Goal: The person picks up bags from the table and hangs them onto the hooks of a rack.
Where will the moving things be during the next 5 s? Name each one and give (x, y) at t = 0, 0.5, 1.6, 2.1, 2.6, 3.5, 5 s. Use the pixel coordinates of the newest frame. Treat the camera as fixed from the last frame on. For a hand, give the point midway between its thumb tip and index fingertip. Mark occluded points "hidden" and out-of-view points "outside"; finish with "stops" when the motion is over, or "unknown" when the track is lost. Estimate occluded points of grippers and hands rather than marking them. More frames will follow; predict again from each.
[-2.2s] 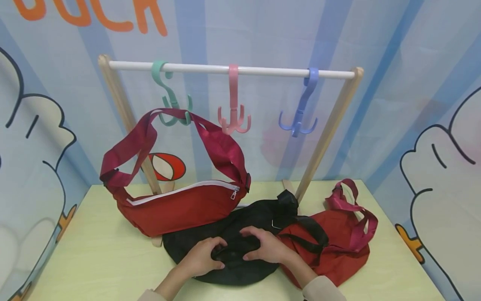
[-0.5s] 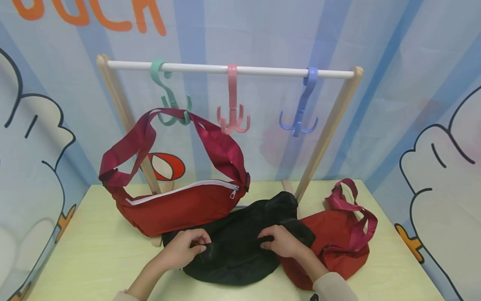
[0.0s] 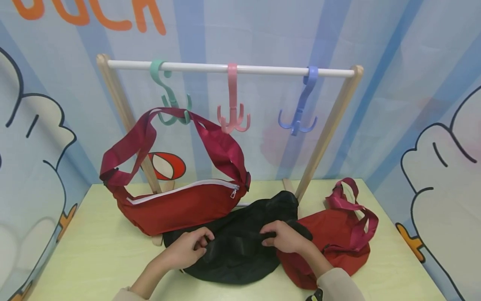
left hand: (212, 238) (217, 235) (210, 214) (205, 210) (199, 211) (188, 213) (188, 206)
right hand: (258, 235) (253, 233) (253, 225) (255, 234) (255, 232) (258, 222) (270, 214)

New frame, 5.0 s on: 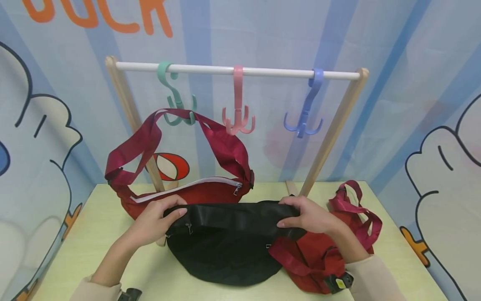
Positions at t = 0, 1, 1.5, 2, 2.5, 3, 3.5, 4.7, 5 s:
left hand: (192, 206) (191, 206) (191, 206) (189, 206) (188, 202) (186, 194) (185, 195) (186, 197) (185, 193)
right hand: (273, 216) (281, 218) (281, 216) (278, 209) (282, 213) (284, 204) (285, 210) (279, 226) (284, 214)

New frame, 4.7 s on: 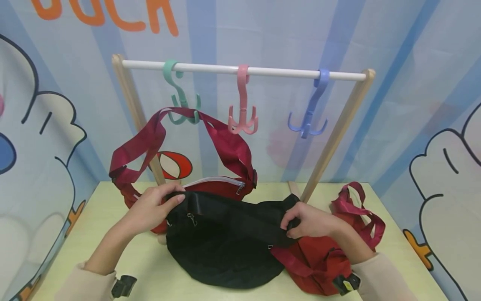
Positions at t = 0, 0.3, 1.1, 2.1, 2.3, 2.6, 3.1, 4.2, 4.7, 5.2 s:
left hand: (189, 195) (188, 192) (185, 183) (186, 174) (186, 173) (186, 173) (185, 168) (181, 160) (184, 155) (187, 149)
right hand: (281, 226) (287, 214) (297, 189) (294, 188) (292, 185) (291, 183) (295, 172) (292, 152) (291, 150) (291, 142)

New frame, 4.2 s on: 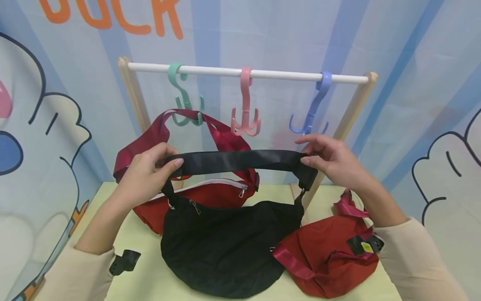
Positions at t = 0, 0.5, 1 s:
left hand: (185, 161) (188, 156) (191, 150)

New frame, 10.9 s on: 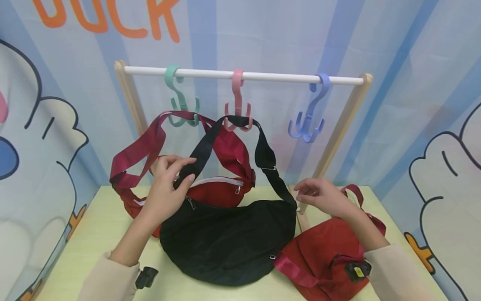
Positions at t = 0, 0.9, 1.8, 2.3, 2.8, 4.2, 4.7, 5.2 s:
left hand: (198, 168) (230, 195) (262, 230) (280, 241) (297, 253) (303, 269) (300, 272) (299, 271)
right hand: (291, 191) (319, 210) (334, 229) (336, 240) (339, 249) (340, 253) stops

